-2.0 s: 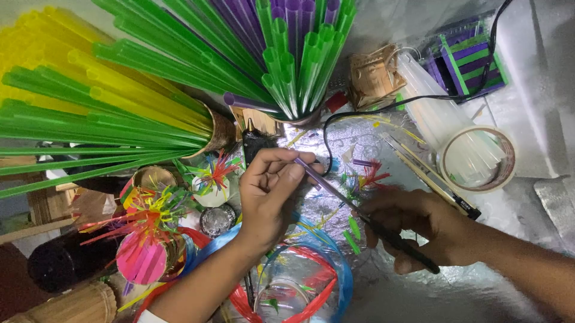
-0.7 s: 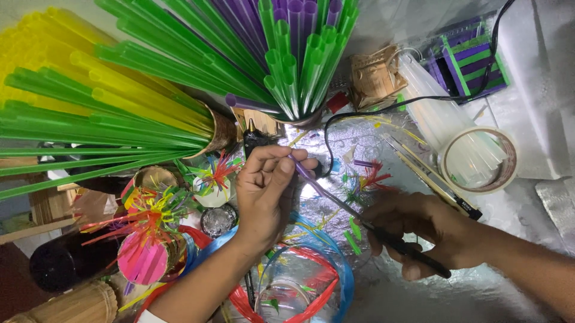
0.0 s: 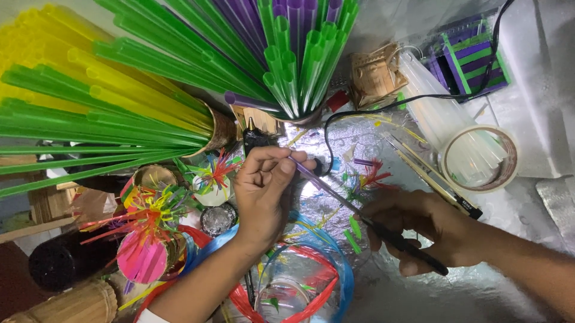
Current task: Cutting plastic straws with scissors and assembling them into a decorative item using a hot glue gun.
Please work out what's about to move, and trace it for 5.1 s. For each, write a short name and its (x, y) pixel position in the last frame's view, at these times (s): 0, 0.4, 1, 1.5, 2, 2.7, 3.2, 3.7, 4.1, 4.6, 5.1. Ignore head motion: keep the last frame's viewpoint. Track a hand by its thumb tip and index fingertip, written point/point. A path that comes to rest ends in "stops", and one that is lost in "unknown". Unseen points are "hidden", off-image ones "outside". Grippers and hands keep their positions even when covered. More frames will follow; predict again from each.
black-handled scissors: (382, 231) (383, 232) (384, 225) (387, 227) (399, 238) (397, 241) (395, 240) (406, 244) (406, 248) (429, 270) (409, 260)
short purple straw piece: (309, 175) (306, 174) (303, 170) (302, 171) (301, 172) (301, 171) (301, 171) (300, 171) (301, 174) (329, 219) (296, 174)
left hand: (290, 164)/(287, 155) (287, 164)/(285, 155) (280, 159)/(280, 149) (279, 160)/(281, 149) (274, 157)/(275, 146) (277, 158)/(280, 149) (279, 158)/(281, 149) (276, 156)/(278, 147) (278, 161)/(281, 151) (312, 197)/(312, 192) (276, 157)/(279, 151)
right hand: (403, 272)/(360, 216) (404, 272)/(362, 219) (403, 269)/(369, 209) (413, 273)/(371, 215) (429, 281)/(383, 231) (425, 287)/(383, 236) (423, 282)/(381, 234) (427, 281)/(396, 242) (426, 292)/(392, 247) (451, 280)/(400, 260) (434, 303)/(396, 261)

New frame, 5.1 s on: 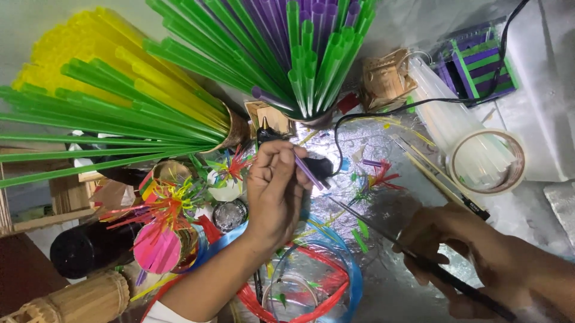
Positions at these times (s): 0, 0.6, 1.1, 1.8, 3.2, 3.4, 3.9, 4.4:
black-handled scissors: (416, 257) (407, 250) (405, 246) (399, 244) stops
short purple straw piece: (307, 171) (314, 176) (329, 187) (335, 190) (329, 185) (329, 185) (335, 191) (335, 190)
left hand: (288, 155)/(291, 149) (293, 160)/(295, 153) (308, 172)/(306, 164) (316, 176)/(314, 169) (309, 176)/(311, 168) (309, 176)/(311, 167) (317, 181)/(317, 173) (314, 179)/(317, 172)
right hand: (441, 299)/(403, 258) (426, 301)/(395, 247) (426, 289)/(387, 240) (413, 284)/(385, 239) (411, 281)/(378, 230) stops

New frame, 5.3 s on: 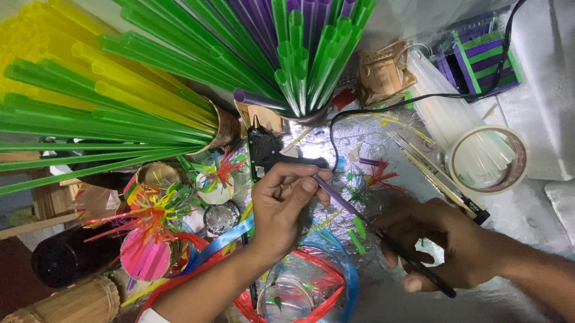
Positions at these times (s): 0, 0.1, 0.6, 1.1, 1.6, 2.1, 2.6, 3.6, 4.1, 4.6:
left hand: (313, 183)/(314, 175) (313, 183)/(314, 171) (311, 184)/(314, 171) (310, 184)/(317, 177) (321, 191)/(326, 184) (316, 187)/(326, 181) (317, 187)/(326, 180) (317, 187)/(326, 180) (311, 181)/(309, 163) (308, 179)/(311, 158)
right hand: (408, 286)/(372, 225) (407, 286)/(373, 228) (406, 285)/(371, 227) (408, 286)/(370, 229) (410, 287)/(371, 228) (402, 284)/(372, 223) (400, 282)/(367, 221) (395, 280)/(363, 220) (412, 287)/(370, 228) (415, 286)/(374, 222)

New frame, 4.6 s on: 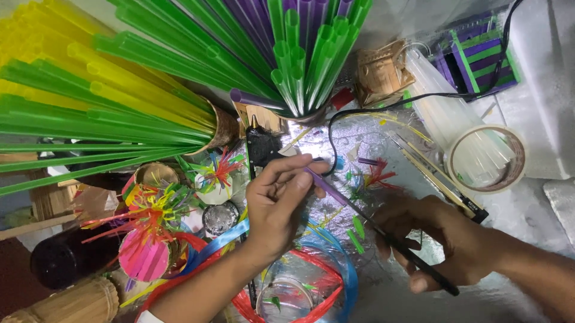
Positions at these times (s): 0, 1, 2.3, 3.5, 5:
black-handled scissors: (392, 241) (385, 192) (395, 196) (389, 214) (378, 223)
short purple straw piece: (326, 186) (321, 162) (342, 183) (354, 194) (361, 200)
left hand: (307, 180)/(310, 158) (309, 177)/(307, 166) (342, 204)/(353, 198) (343, 212)/(352, 193) (351, 217)/(357, 199)
right hand: (414, 286)/(373, 222) (397, 228)/(383, 223) (426, 207)/(414, 203) (384, 224)/(375, 170) (390, 229)/(374, 207)

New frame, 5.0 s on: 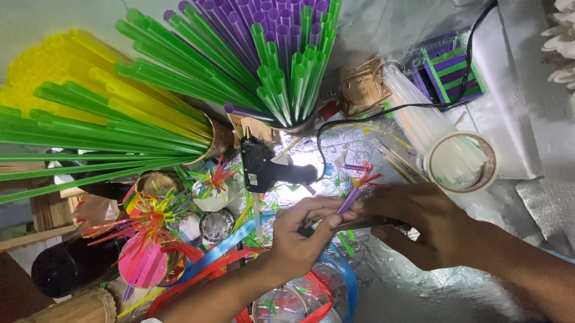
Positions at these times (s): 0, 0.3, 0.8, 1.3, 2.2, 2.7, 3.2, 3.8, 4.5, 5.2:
black-handled scissors: (364, 223) (353, 223) (338, 219) (368, 208) (382, 204) (377, 202) (369, 212) (344, 228) (371, 210) (359, 215)
short purple straw piece: (348, 202) (347, 204) (346, 201) (346, 199) (343, 201) (336, 197) (341, 201) (347, 205) (342, 196) (333, 200)
left hand: (339, 218)/(344, 202) (335, 220)/(342, 204) (340, 216)/(348, 205) (338, 215)/(345, 210) (336, 216)/(332, 225) (333, 212)/(334, 217) (336, 217)/(339, 216) (338, 229)/(344, 219) (338, 219)/(337, 229) (329, 215)/(334, 222)
right hand: (375, 229)/(359, 208) (370, 223)/(350, 213) (372, 221)/(349, 213) (377, 213)/(349, 211) (386, 196)/(353, 204) (392, 199)/(378, 198) (373, 221)/(360, 187) (374, 227)/(351, 219) (383, 202)/(345, 213) (377, 218)/(362, 200)

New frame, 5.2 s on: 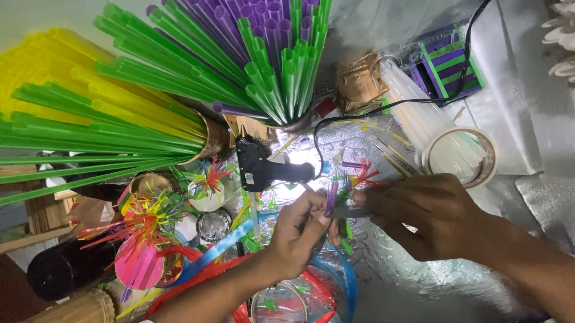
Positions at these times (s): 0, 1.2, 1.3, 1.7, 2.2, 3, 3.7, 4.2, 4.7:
black-handled scissors: (358, 214) (356, 217) (356, 217) (361, 237) (350, 229) (368, 231) (354, 228) (370, 224) (368, 232)
short purple straw piece: (332, 198) (341, 211) (340, 211) (346, 212) (349, 216) (352, 208) stops
left hand: (328, 214)/(333, 221) (328, 215)/(334, 235) (329, 214)/(334, 235) (327, 215)/(333, 235) (341, 231)/(354, 231) (340, 214)/(350, 209) (344, 220)/(347, 211) (341, 223)/(347, 213) (343, 219)/(349, 211)
right hand: (376, 216)/(361, 199) (365, 221)/(353, 201) (364, 223)/(354, 203) (365, 245)/(355, 223) (360, 240)/(362, 218) (366, 242)/(358, 215) (363, 234)/(356, 214) (363, 235)/(364, 202) (366, 243)/(366, 215)

